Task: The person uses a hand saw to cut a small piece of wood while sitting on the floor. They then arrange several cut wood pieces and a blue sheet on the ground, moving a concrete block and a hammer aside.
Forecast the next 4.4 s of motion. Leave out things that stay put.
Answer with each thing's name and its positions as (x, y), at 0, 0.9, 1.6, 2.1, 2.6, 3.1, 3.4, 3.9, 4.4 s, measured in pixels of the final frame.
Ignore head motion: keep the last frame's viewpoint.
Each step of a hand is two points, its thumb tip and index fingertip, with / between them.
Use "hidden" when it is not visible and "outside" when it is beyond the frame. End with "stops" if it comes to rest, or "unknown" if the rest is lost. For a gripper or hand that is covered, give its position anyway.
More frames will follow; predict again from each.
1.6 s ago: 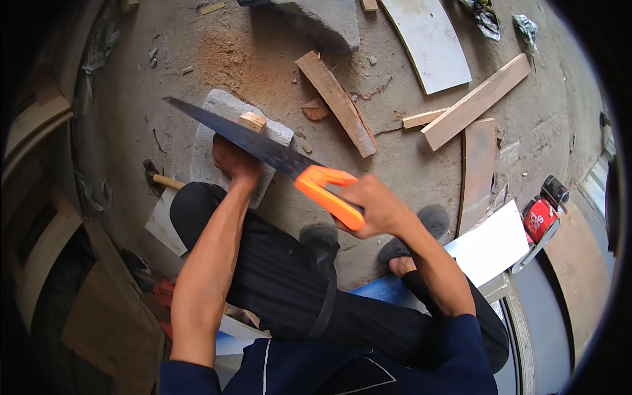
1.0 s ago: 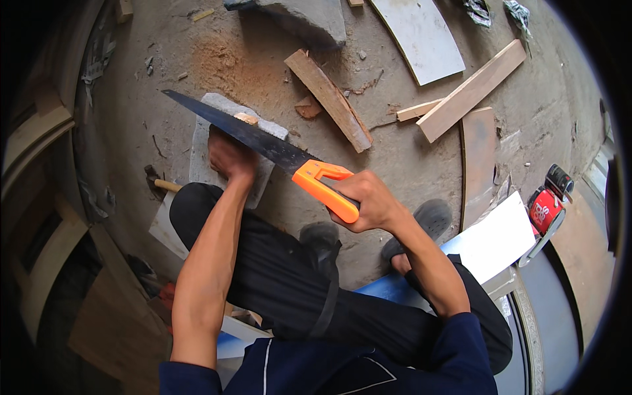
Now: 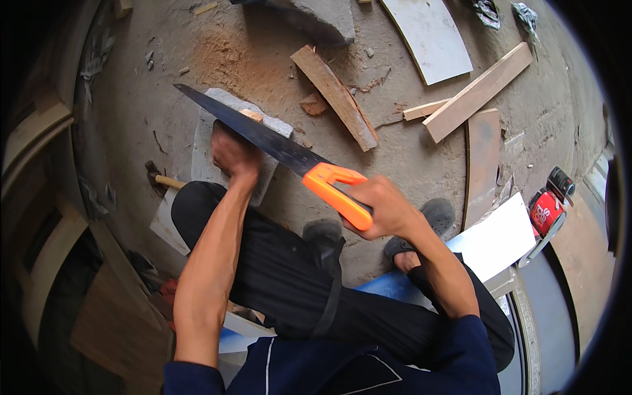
hand saw with orange handle: (288, 155) (255, 132) (254, 134) (284, 147) (290, 148) (292, 142) (296, 154) (251, 118) (255, 135)
left hand: (255, 123)/(233, 121) (255, 120)/(238, 120) (256, 115)/(238, 116) (246, 116)/(232, 120) (246, 117)/(232, 118) (245, 117)/(233, 121) (246, 116)/(229, 120) (231, 114)/(230, 118) (256, 119)/(242, 122)
right hand: (346, 218)/(352, 210) (315, 184)/(319, 178) (311, 195)/(320, 183) (343, 212)/(348, 201) (344, 212)/(349, 201) (356, 198)/(361, 191) (362, 215)/(370, 210) (303, 170)/(310, 162) (321, 192)/(326, 186)

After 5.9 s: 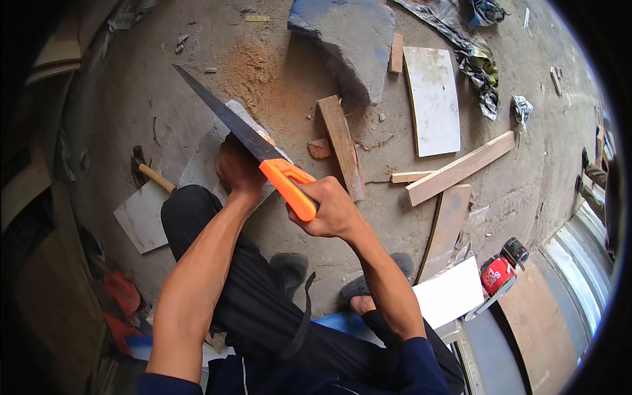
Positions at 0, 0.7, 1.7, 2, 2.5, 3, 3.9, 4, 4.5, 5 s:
hand saw with orange handle: (255, 148) (285, 175) (287, 174) (251, 135) (251, 138) (257, 147) (331, 159) (325, 146) (345, 159) (296, 183)
left hand: (267, 142)/(254, 140) (250, 143)/(237, 140) (250, 141)/(238, 138) (262, 142)/(249, 138) (265, 143)/(249, 137) (265, 143)/(248, 138) (259, 130)/(241, 135) (269, 131)/(243, 134) (249, 121)/(246, 125) (249, 128)/(244, 133)
right hand: (300, 212)/(304, 206) (329, 244)/(334, 240) (332, 238)/(337, 237) (294, 207)/(302, 198) (300, 206)/(306, 201) (307, 213)/(317, 206) (341, 216)/(355, 215) (335, 209)/(349, 209) (339, 214)/(349, 193) (299, 235)/(314, 222)

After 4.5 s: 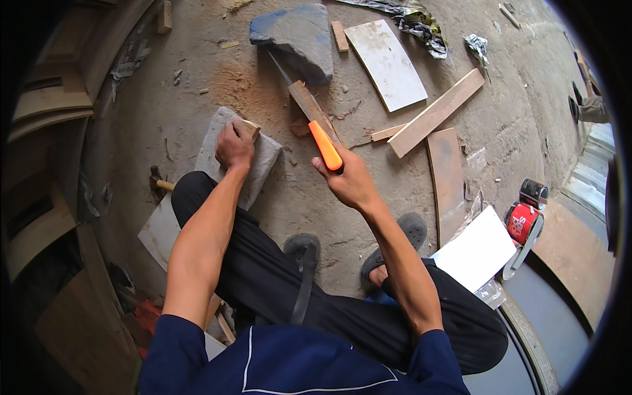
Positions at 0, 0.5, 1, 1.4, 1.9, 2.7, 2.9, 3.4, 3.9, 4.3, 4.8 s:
hand saw with orange handle: (306, 113) (275, 144) (266, 150) (260, 142) (259, 137) (259, 137) (270, 147) (257, 134) (270, 146) (277, 152) (278, 150)
left hand: (238, 119)/(238, 125) (240, 125)/(238, 133) (254, 136)/(236, 132) (255, 139)/(235, 132) (256, 140)/(235, 132) (255, 135)/(237, 132) (249, 133)/(236, 132) (250, 136)/(237, 134) (248, 137)/(234, 133) (240, 131)/(234, 133) (241, 129)/(234, 133)
right hand: (314, 158)/(322, 143) (285, 186)/(299, 177) (291, 198)/(302, 196) (285, 187)/(297, 185) (283, 182)/(288, 174) (286, 181)/(288, 171) (297, 193)/(302, 186) (286, 175)/(290, 170) (304, 193)/(306, 185) stops

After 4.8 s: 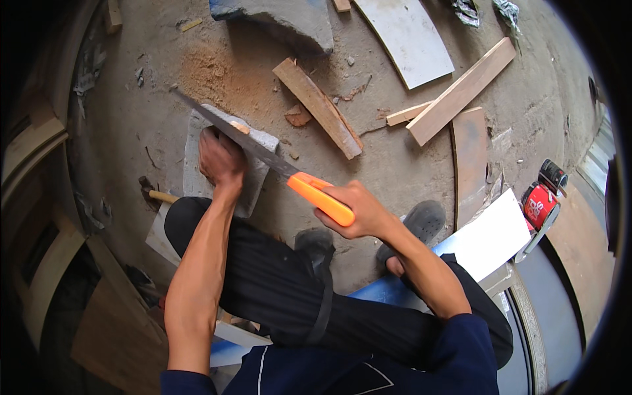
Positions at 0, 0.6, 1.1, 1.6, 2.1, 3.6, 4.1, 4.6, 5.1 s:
hand saw with orange handle: (273, 162) (269, 153) (263, 156) (235, 144) (260, 157) (263, 150) (330, 89) (381, 77) (332, 18)
short wood slat with whitish face: (239, 128) (238, 128) (237, 128) (234, 129) (232, 130) (234, 127) (232, 128) (227, 113) (239, 169)
left hand: (224, 130)/(217, 133) (219, 130)/(212, 133) (225, 128)/(216, 133) (242, 133)/(219, 132) (238, 134)/(216, 132) (221, 129)/(212, 131) (246, 123)/(234, 114) (249, 111)/(220, 89) (248, 142)/(195, 97)
right hand: (314, 215)/(316, 206) (312, 205)/(315, 196) (309, 208)/(309, 200) (288, 193)/(287, 182) (315, 210)/(314, 201) (308, 201)/(308, 189) (386, 142)/(389, 128) (438, 134)/(444, 131) (367, 66)/(358, 53)

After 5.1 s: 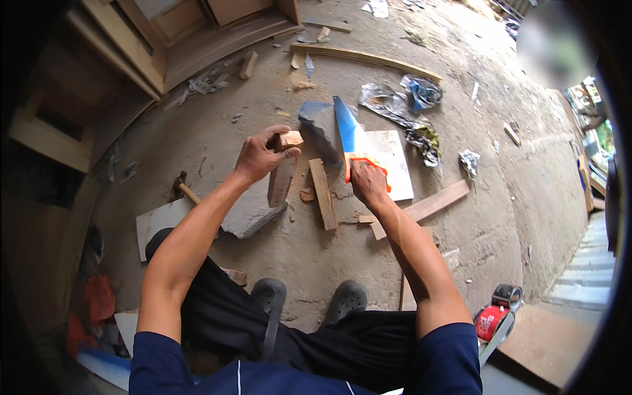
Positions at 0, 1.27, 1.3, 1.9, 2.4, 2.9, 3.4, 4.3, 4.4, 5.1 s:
hand saw with orange handle: (352, 143) (355, 160) stops
short wood slat with whitish face: (283, 168) (216, 170) (211, 180) (224, 254) (233, 256) (226, 257) (236, 264) (218, 266) stops
short golden-brown wood slat: hidden (188, 301) (188, 301) (206, 300) (205, 291) (198, 296) (211, 308) stops
short tan wood slat: hidden (208, 285) (208, 285) (208, 285) (211, 280) (213, 284) (223, 292) (213, 294) stops
short dark brown wood slat: hidden (215, 272) (215, 272) (215, 272) (223, 269) (227, 271) (233, 276) (219, 279) stops
left hand: (299, 153)/(289, 131) (161, 144)/(180, 140) (154, 152)/(177, 148) (216, 285)/(196, 295) (216, 288)/(193, 285) (195, 270)/(179, 262) (216, 279)/(200, 270) (222, 290)/(192, 279) (222, 291)/(195, 282) (217, 288)/(197, 281)
right hand: (359, 177)/(357, 168) (214, 195)/(222, 168) (213, 198)/(220, 170) (231, 262)/(229, 245) (236, 253)/(234, 249) (235, 264)/(226, 252) (237, 264)/(233, 253) (243, 298)/(216, 274) (257, 305)/(223, 289) (259, 302)/(228, 292)

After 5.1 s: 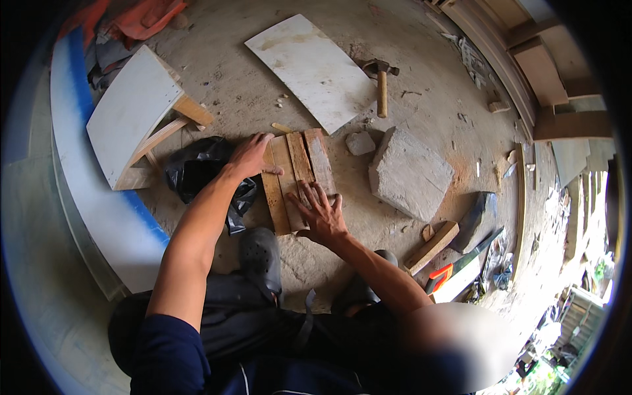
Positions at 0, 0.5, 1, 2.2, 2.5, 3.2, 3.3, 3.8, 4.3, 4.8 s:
short wood slat with whitish face: (320, 166) (319, 167) (318, 168) (318, 176) (331, 181) (316, 178) (304, 169) (326, 149) (317, 154) (309, 159)
short golden-brown wood slat: (274, 193) (276, 189) (278, 191) (278, 183) (289, 189) (272, 199) (260, 194) (248, 171) (290, 192) (279, 185)
short tan wood slat: (287, 183) (290, 188) (292, 192) (289, 182) (301, 188) (286, 191) (276, 185) (269, 161) (310, 184) (333, 186)
short dark brown wood slat: (302, 173) (304, 178) (303, 178) (309, 185) (322, 191) (308, 195) (297, 188) (306, 199) stops
left hand: (283, 172)/(270, 135) (304, 147)/(284, 130) (305, 146)/(286, 133) (288, 171)/(260, 157) (299, 173)/(267, 160) (286, 173)/(266, 168) (271, 166)/(255, 165) (263, 133)/(257, 130) (301, 155)/(290, 156) (291, 155)/(273, 155)
right hand: (300, 236)/(292, 194) (305, 202)/(333, 171) (304, 203)/(334, 175) (307, 189)/(328, 186) (322, 188)/(342, 188) (303, 183)/(317, 171) (294, 173)/(305, 159) (317, 159)/(341, 144) (287, 180)/(312, 170) (325, 171)/(334, 174)

